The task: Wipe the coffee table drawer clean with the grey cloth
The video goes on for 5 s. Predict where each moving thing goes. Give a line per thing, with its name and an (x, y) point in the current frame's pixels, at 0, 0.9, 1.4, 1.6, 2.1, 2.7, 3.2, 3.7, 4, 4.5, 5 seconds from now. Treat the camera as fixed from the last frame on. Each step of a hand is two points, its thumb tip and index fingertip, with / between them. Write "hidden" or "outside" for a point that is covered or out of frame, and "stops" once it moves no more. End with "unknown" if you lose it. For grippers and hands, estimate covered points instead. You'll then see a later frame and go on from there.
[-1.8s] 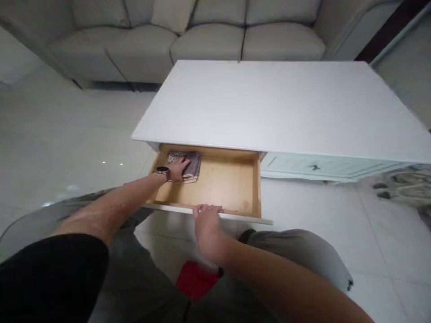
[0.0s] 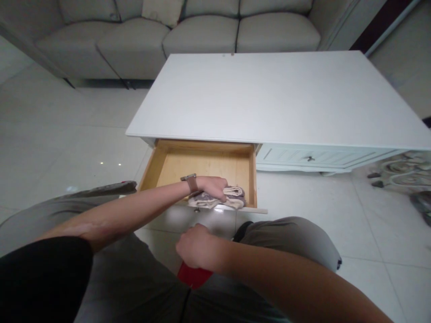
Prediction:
grey patterned cloth: (218, 197) (156, 187) (145, 173) (140, 168) (144, 166) stops
left hand: (225, 203)/(223, 201) (159, 189)/(156, 188) unknown
right hand: (185, 256)/(186, 256) (190, 247)/(189, 249) (185, 245)/(185, 245) (179, 221)/(177, 217) (193, 212)/(184, 200) (193, 207)/(190, 202) stops

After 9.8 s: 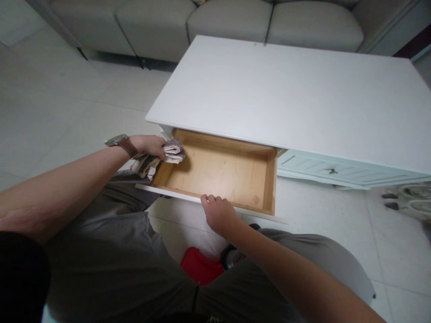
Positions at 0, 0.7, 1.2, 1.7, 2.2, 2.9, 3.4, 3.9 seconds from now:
grey patterned cloth: (162, 156) (162, 156) (162, 156) (162, 156) (160, 158) (156, 160) (167, 145) (166, 147)

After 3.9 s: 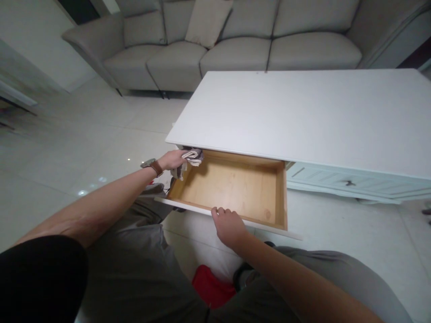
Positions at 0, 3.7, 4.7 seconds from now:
grey patterned cloth: (182, 163) (239, 181) (251, 175)
left hand: (188, 163)/(191, 158) (230, 186)/(244, 182) (245, 185)/(261, 176)

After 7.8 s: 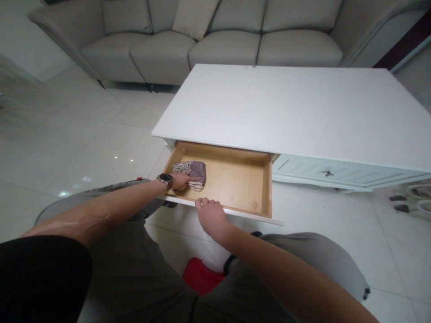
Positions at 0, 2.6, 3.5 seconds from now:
grey patterned cloth: (189, 175) (232, 184) (189, 174)
left hand: (187, 185)/(198, 177) (236, 190)/(233, 188) (187, 177)/(193, 177)

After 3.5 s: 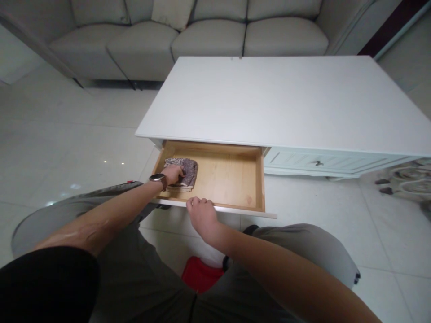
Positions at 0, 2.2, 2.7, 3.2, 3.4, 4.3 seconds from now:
grey patterned cloth: (181, 174) hidden (224, 181) (182, 173) (183, 172) (160, 151)

